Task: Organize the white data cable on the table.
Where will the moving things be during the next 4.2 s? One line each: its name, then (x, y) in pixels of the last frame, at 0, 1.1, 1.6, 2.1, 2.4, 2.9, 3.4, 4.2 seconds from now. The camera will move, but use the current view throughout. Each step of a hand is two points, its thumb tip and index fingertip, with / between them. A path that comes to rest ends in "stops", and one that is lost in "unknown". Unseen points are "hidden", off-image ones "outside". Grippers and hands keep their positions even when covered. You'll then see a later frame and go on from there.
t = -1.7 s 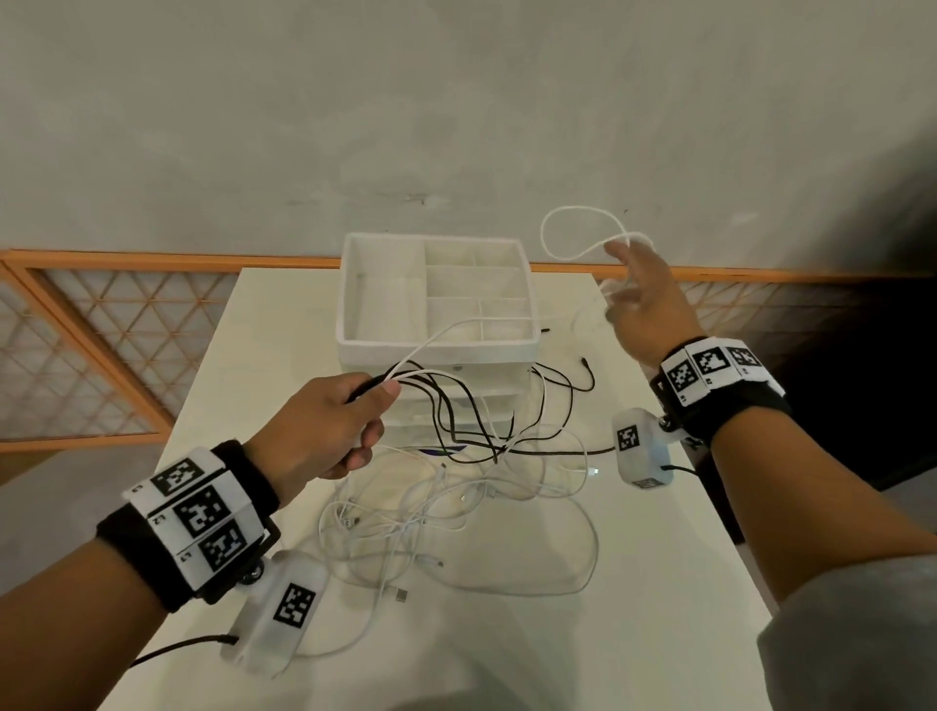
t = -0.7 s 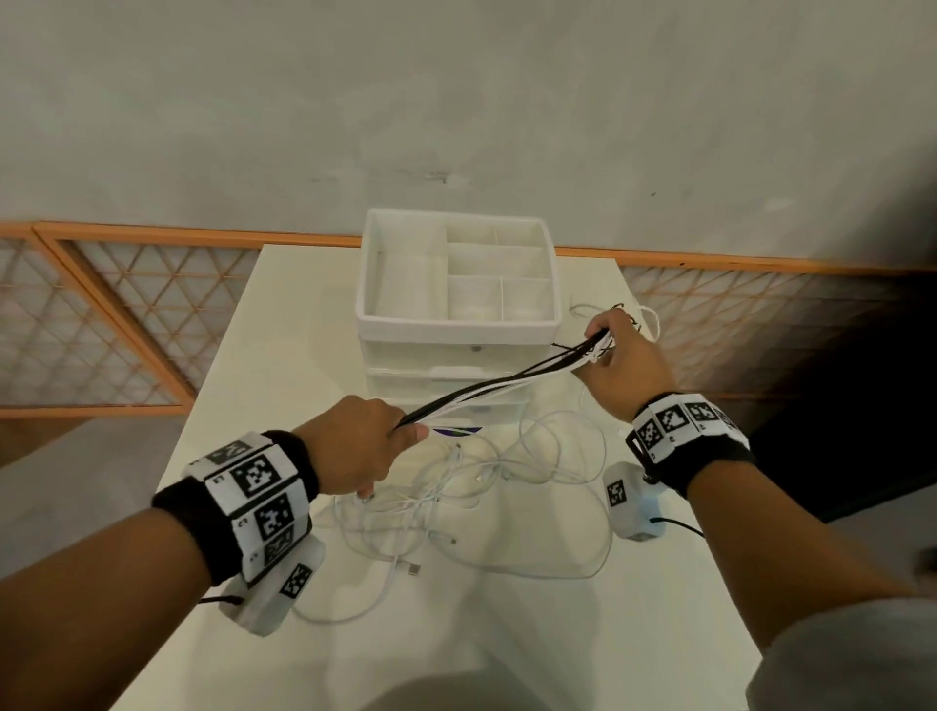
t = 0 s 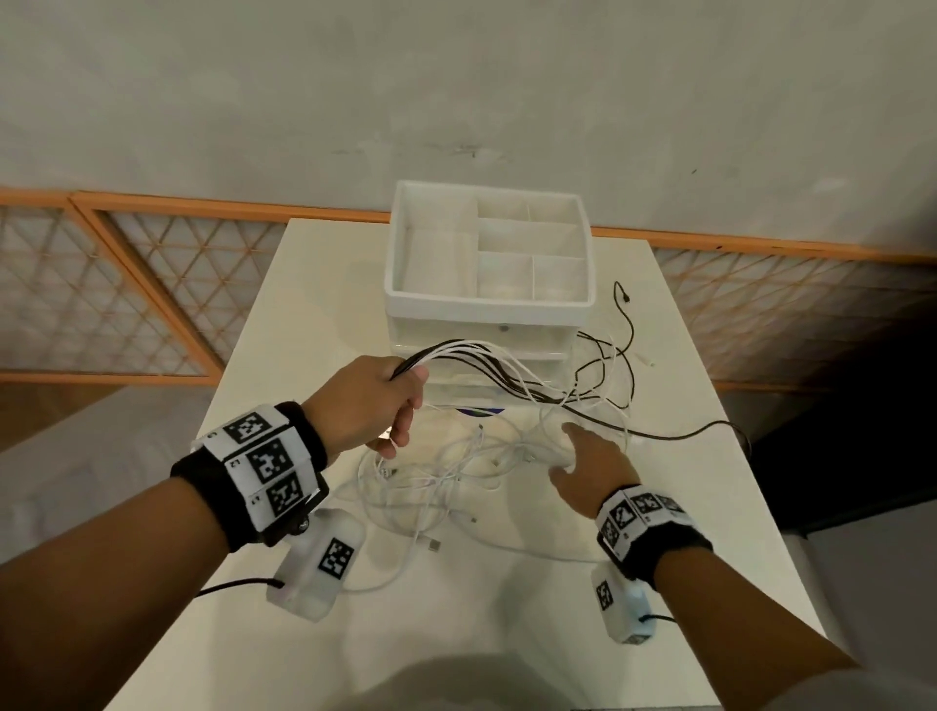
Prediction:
bundle of black and white cables: (490, 364) (497, 322) (527, 379) (541, 316) (520, 386) (508, 370) (513, 343) (509, 358)
white data cable: (534, 553) (612, 415) (637, 282) (565, 307) (677, 230) (685, 242) (496, 405) hidden
left hand: (425, 367)/(417, 404) (449, 306)/(457, 333) (479, 382)/(482, 409) (511, 316)/(511, 351) (463, 380)/(466, 404) (439, 364)/(429, 395) (473, 341)/(465, 372) (492, 357)/(459, 394)
right hand: (549, 469)/(559, 436) (612, 302)/(596, 268) (709, 240)/(713, 194) (566, 297)/(560, 288) (752, 152)/(735, 158) (717, 164)/(710, 152) (473, 422)/(479, 416) (496, 406)/(494, 381)

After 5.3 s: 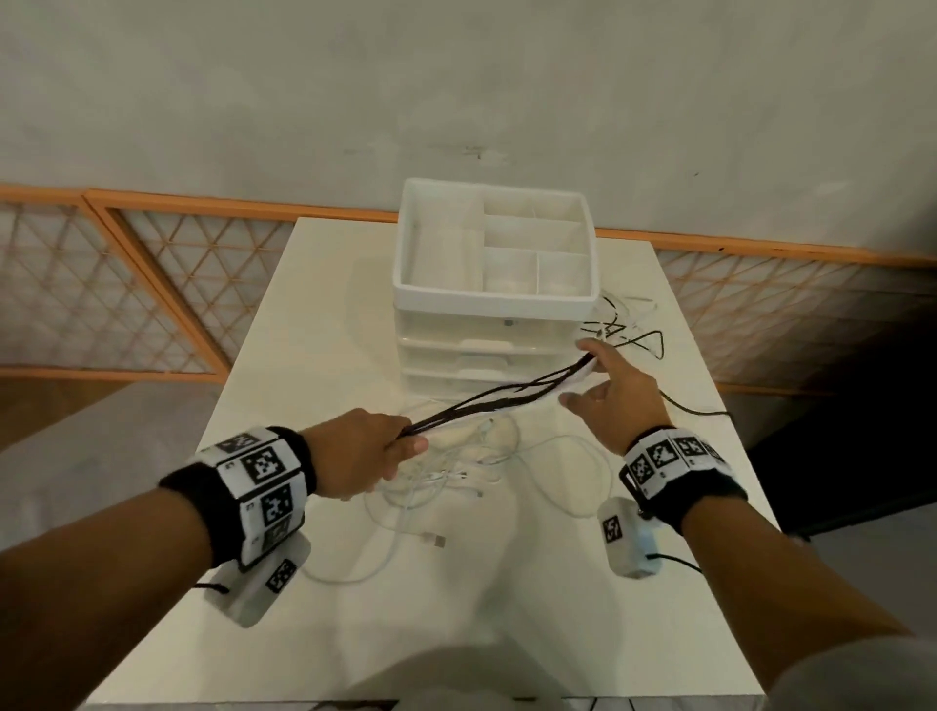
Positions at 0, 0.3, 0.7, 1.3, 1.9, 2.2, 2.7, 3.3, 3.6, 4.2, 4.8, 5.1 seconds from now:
bundle of black and white cables: (501, 397) (476, 401) (478, 372) (473, 392) (481, 385) (483, 356) (500, 365) (497, 402) (506, 396) (490, 415) (478, 420) (458, 406)
white data cable: (571, 469) (571, 469) (519, 429) (606, 267) (637, 322) (502, 367) (532, 294) hidden hidden hidden hidden hidden
left hand: (427, 436)/(402, 464) (405, 399)/(381, 432) (421, 361)/(406, 397) (402, 384)/(403, 411) (404, 374)/(400, 404) (450, 351)/(447, 381) (436, 349)/(445, 379) (505, 409)/(446, 416) (446, 415)/(394, 435) (432, 444)/(410, 466) (429, 429)/(433, 459) (387, 410)/(386, 433)
right hand: (565, 393)/(575, 346) (527, 491)/(529, 457) (519, 453)/(518, 451) (711, 231)/(705, 230) (658, 316)/(634, 292) (498, 376)/(502, 359) (589, 306)/(582, 314) (497, 455)/(520, 452) (564, 417)/(581, 377) (541, 401)/(543, 403) (494, 423)/(515, 431) (459, 473)/(462, 414)

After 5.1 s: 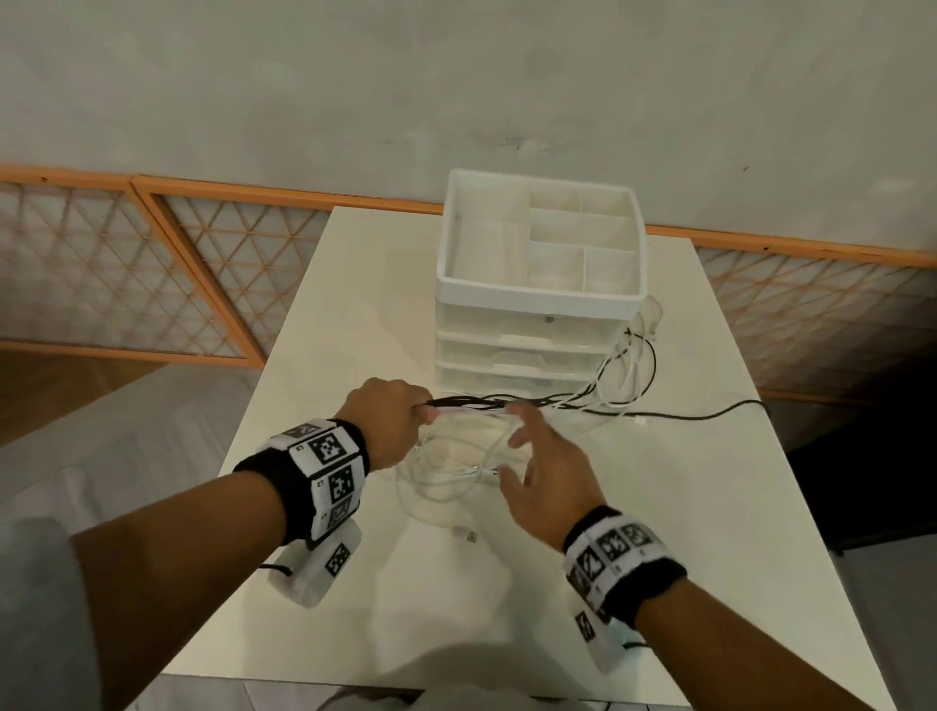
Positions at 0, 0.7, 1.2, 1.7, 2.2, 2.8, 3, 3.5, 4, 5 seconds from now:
bundle of black and white cables: (498, 402) (506, 392) (526, 349) (523, 375) (525, 370) (543, 365) (545, 366) (512, 399) (520, 377) (549, 406)
white data cable: (439, 469) (517, 427) (567, 406) (632, 272) (625, 314) (568, 402) (612, 385) (661, 295) hidden hidden
left hand: (427, 404)/(425, 426) (441, 379)/(416, 403) (475, 321)/(467, 356) (453, 336)/(431, 366) (485, 342)/(469, 374) (493, 345)/(482, 364) (489, 343)/(476, 354) (441, 375)/(414, 397) (477, 356)/(460, 386) (493, 404)/(492, 437)
right hand: (497, 470)/(501, 410) (554, 469)/(553, 472) (595, 378)/(593, 381) (655, 359)/(656, 354) (595, 385)/(599, 387) (508, 446)/(524, 428) (589, 442)/(597, 450) (677, 250)/(703, 240) (583, 420)/(576, 385) (605, 401)/(605, 409)

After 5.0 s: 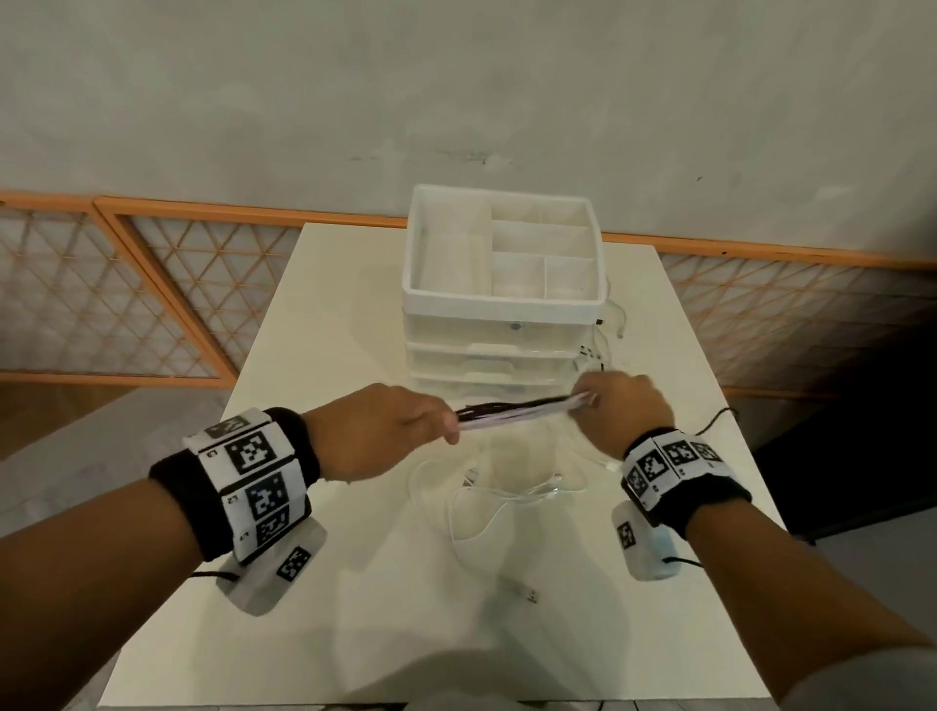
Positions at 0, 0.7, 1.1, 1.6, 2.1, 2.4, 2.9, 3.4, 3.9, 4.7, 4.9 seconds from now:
bundle of black and white cables: (515, 410) (500, 411) (496, 396) (502, 342) (494, 383) (484, 383) (507, 374) (491, 406) (488, 404) (492, 397) (508, 375)
white data cable: (476, 545) (508, 501) (516, 313) (541, 316) (601, 263) (529, 314) (532, 344) (568, 319) (589, 338) (606, 339) hidden
left hand: (458, 410)/(459, 442) (440, 402)/(412, 425) (431, 381)/(409, 409) (464, 318)/(464, 346) (432, 363)/(424, 386) (416, 356)/(420, 375) (462, 333)/(448, 365) (415, 363)/(377, 393) (425, 377)/(383, 403) (448, 363)/(403, 387) (436, 319)/(420, 366)
right hand: (571, 403)/(571, 411) (498, 498)/(499, 498) (558, 347)/(562, 363) (536, 351)/(523, 349) (638, 310)/(615, 298) (566, 344)/(540, 340) (587, 351)/(583, 355) (654, 282)/(654, 289) (596, 327)/(614, 306) (634, 326)/(654, 255) (617, 413)/(619, 339)

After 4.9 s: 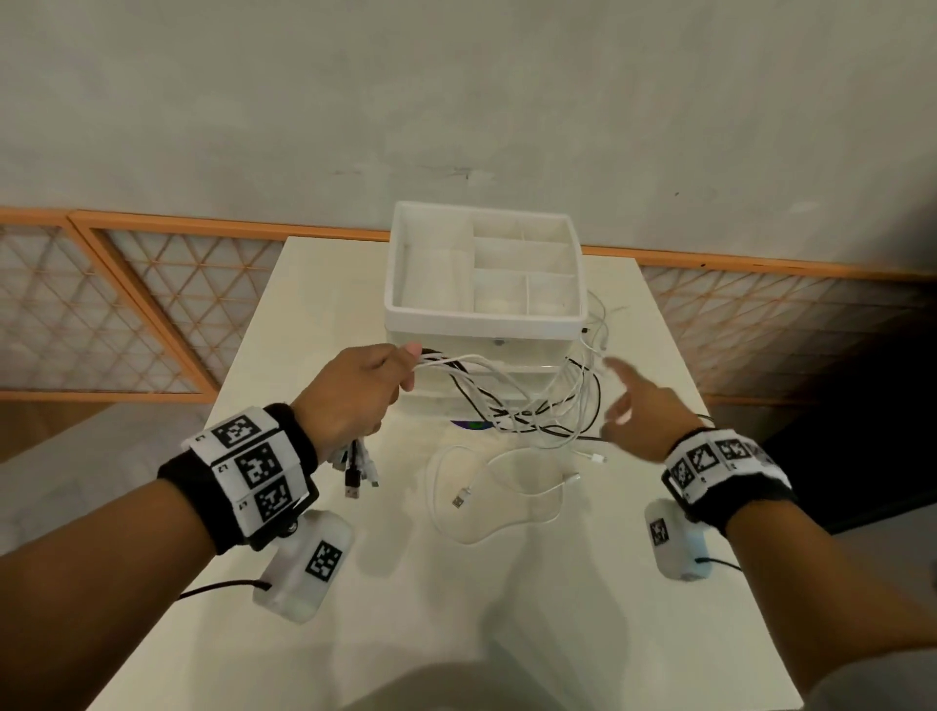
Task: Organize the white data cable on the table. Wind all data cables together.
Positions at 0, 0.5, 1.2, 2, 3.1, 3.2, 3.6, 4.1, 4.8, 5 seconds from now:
bundle of black and white cables: (490, 393) (491, 427) (484, 426) (465, 373) (490, 403) (492, 415) (493, 420) (487, 410) (472, 468) (470, 452)
white data cable: (501, 520) (501, 520) (501, 520) (507, 420) (565, 380) (583, 362) (605, 315) hidden hidden hidden
left hand: (418, 338)/(402, 386) (439, 443)/(439, 459) (422, 421)/(401, 446) (472, 380)/(482, 393) (425, 379)/(413, 404) (431, 385)/(405, 415) (433, 384)/(393, 424) (471, 375)/(461, 429) (467, 476)/(467, 475) (447, 465)/(437, 480)
right hand: (601, 427)/(601, 353) (530, 422)/(533, 393) (491, 533)/(490, 504) (512, 400)/(493, 340) (616, 360)/(615, 397) (629, 331)/(625, 364) (607, 294)/(621, 297) (476, 465)/(472, 383) (453, 480)/(445, 446) (479, 470)/(470, 443)

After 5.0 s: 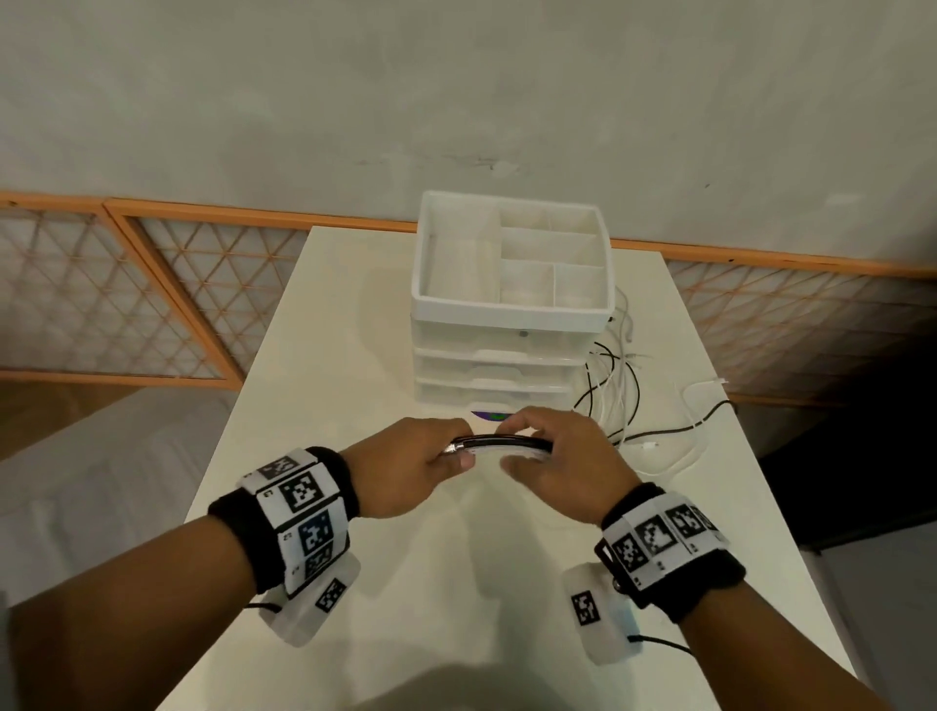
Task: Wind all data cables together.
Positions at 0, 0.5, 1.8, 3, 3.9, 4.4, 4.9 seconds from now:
bundle of black and white cables: (495, 441) (506, 396) (504, 385) (490, 395) stops
left hand: (471, 454)/(461, 468) (465, 344)/(490, 386) (476, 317)/(499, 396) (469, 310)/(504, 391) (470, 346)/(491, 383) (465, 336)/(480, 388) (494, 368)/(471, 385)
right hand: (503, 460)/(495, 433) (516, 402)/(498, 374) (514, 393)/(496, 349) (496, 405)/(479, 366) (481, 401)/(475, 362) (484, 392)/(468, 349) (496, 403)/(489, 382)

